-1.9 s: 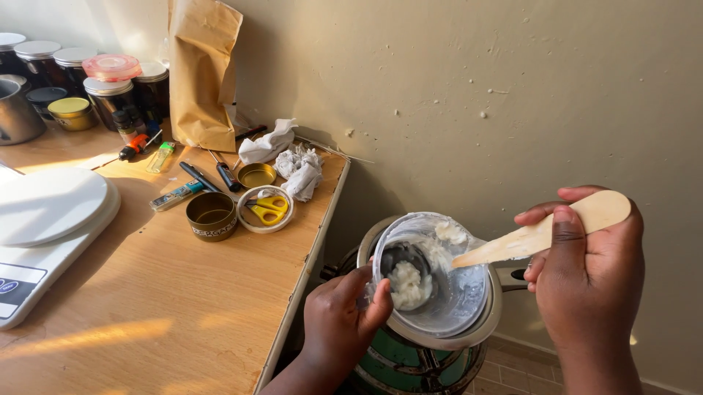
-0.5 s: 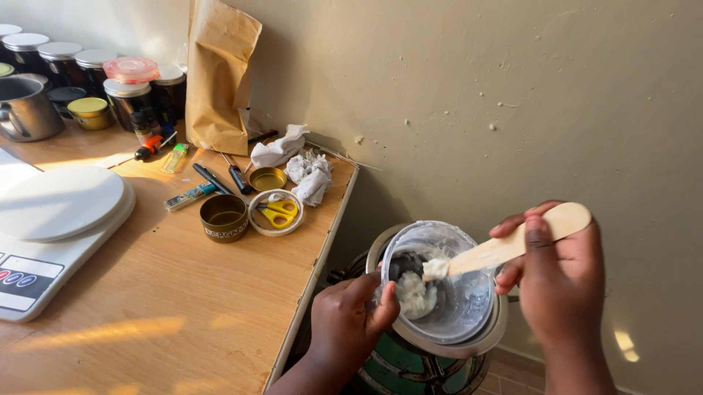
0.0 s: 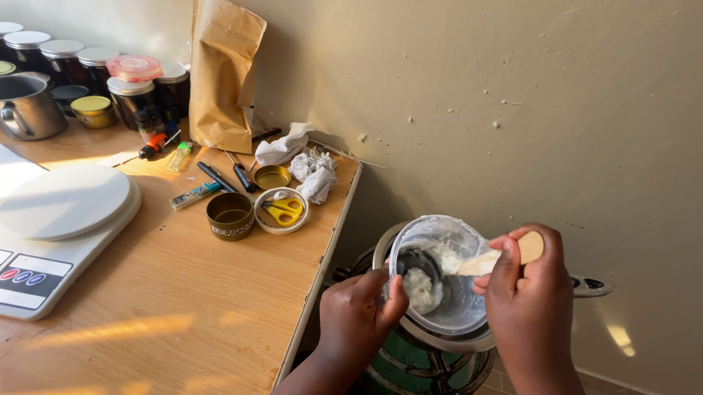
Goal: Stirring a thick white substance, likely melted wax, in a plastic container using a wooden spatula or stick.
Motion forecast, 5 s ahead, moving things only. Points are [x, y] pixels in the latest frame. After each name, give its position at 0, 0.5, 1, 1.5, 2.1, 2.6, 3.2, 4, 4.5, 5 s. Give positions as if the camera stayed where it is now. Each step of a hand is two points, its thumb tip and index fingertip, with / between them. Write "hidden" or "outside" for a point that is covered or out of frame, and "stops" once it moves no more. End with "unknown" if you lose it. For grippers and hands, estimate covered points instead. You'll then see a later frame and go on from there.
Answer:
wooden spatula: [494, 258] [458, 223] [484, 256] [492, 251] [447, 228] [459, 248] [456, 277] [449, 276] [462, 251] [454, 285]
clear plastic jug: [442, 274] [443, 272] [448, 278] [446, 275] [441, 286] [439, 278] [456, 266] [445, 289] stops
left hand: [397, 281]/[392, 286] [400, 279]/[387, 299] [401, 283]/[397, 280] [400, 282]/[393, 289] [404, 284]/[400, 286] [391, 277]/[382, 303] [402, 287]/[406, 284] [403, 289]/[403, 283] stops
right hand: [509, 243]/[509, 244] [472, 205]/[467, 206] [499, 229]/[494, 229] [516, 231]/[513, 230] [439, 233]/[430, 229] [468, 246]/[466, 250] [442, 269]/[433, 277] [453, 262]/[444, 271] [472, 248]/[466, 247] [457, 270]/[452, 274]

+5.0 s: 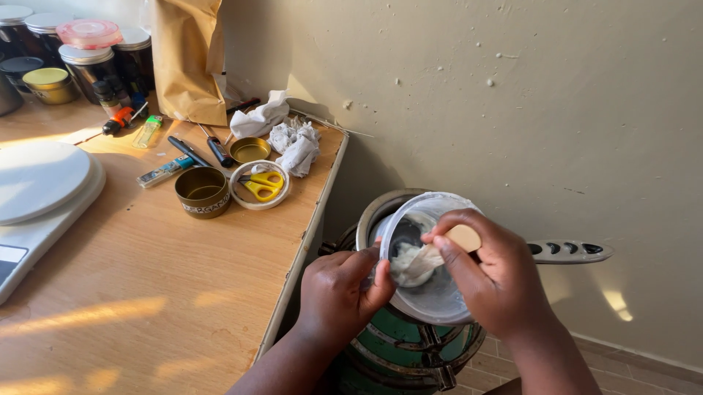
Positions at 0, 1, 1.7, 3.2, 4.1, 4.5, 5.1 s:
wooden spatula: [437, 252] [454, 223] [446, 243] [440, 248] [467, 231] [434, 253] [424, 245]
right hand: [441, 236]/[435, 241] [467, 222]/[464, 218] [460, 226]/[454, 227] [451, 239]/[443, 240] [477, 229]/[468, 227] [438, 247]/[430, 250] [429, 240]/[420, 243]

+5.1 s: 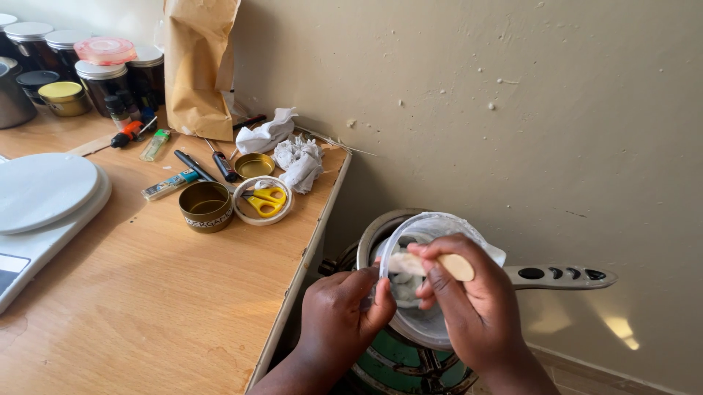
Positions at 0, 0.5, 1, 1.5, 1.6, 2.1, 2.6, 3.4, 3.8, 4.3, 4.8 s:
wooden spatula: [426, 267] [454, 249] [468, 256] [475, 254] [464, 255] [466, 258] [439, 272] [439, 274] [481, 248] [498, 238] [570, 201]
clear plastic jug: [431, 276] [432, 275] [436, 277] [436, 277] [435, 278] [435, 276] [432, 279] [437, 281] [442, 280] stops
left hand: [387, 281]/[386, 277] [383, 278]/[384, 278] [387, 281]/[386, 279] [387, 280]/[383, 285] [388, 280]/[383, 286] [386, 279]/[386, 280] [388, 281]/[383, 285] [389, 283]/[389, 279] [387, 282]/[387, 282] [402, 293]/[382, 297] [400, 295]/[384, 295]
right hand: [431, 262]/[422, 265] [462, 253]/[452, 247] [478, 252]/[465, 249] [484, 253]/[472, 247] [474, 258]/[463, 252] [478, 254]/[466, 249] [447, 261]/[441, 265] [437, 271]/[432, 273] [492, 241]/[489, 235] [517, 215]/[513, 217] [606, 166]/[606, 173]

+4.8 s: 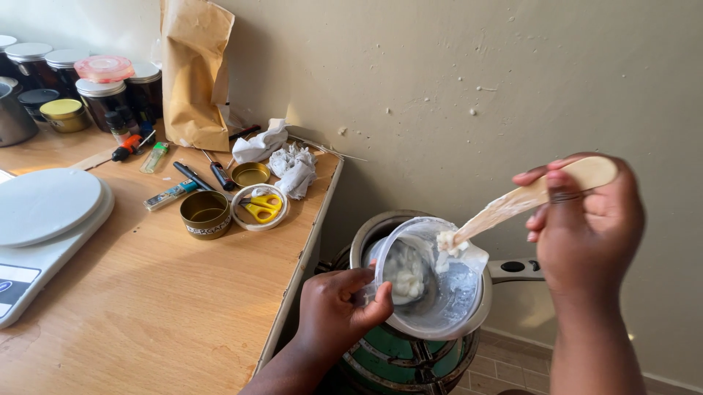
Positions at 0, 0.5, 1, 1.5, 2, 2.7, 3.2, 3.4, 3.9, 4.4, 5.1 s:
wooden spatula: [532, 197] [587, 220] [569, 234] [485, 235] [456, 230] [492, 218] [591, 214] [591, 227] [539, 225] [510, 214] [457, 226]
clear plastic jug: [429, 276] [428, 276] [429, 275] [427, 274] [425, 274] [426, 274] [425, 272] [424, 270] stops
left hand: [389, 288]/[375, 289] [386, 283]/[371, 286] [386, 283]/[374, 280] [387, 285]/[375, 272] [385, 288]/[372, 255] [383, 286]/[376, 257] [387, 284]/[375, 257] [387, 282]/[375, 262] [376, 278]/[375, 272] [380, 281]/[377, 266] [380, 281]/[372, 260]
right hand: [559, 166]/[560, 172] [669, 189]/[656, 193] [647, 196]/[624, 195] [521, 192]/[516, 205] [483, 192]/[481, 202] [521, 187]/[524, 194] [672, 183]/[651, 200] [661, 196]/[646, 203] [578, 198]/[586, 200] [548, 193]/[552, 193] [482, 216]/[477, 216]

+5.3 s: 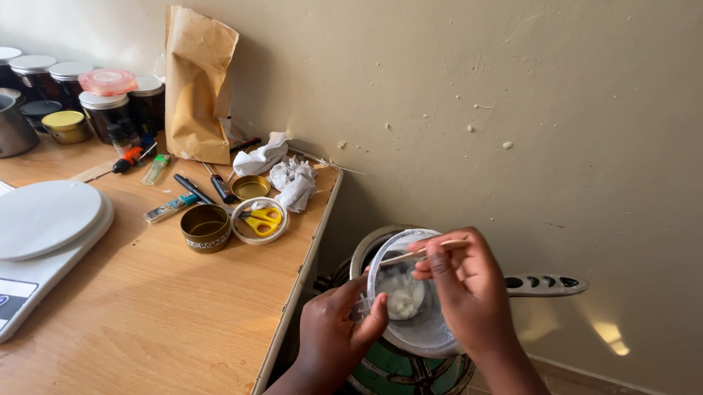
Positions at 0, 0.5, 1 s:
wooden spatula: [423, 252] [438, 282] [420, 267]
right hand: [434, 250]/[432, 252] [425, 279]/[431, 286] [429, 263]/[414, 262]

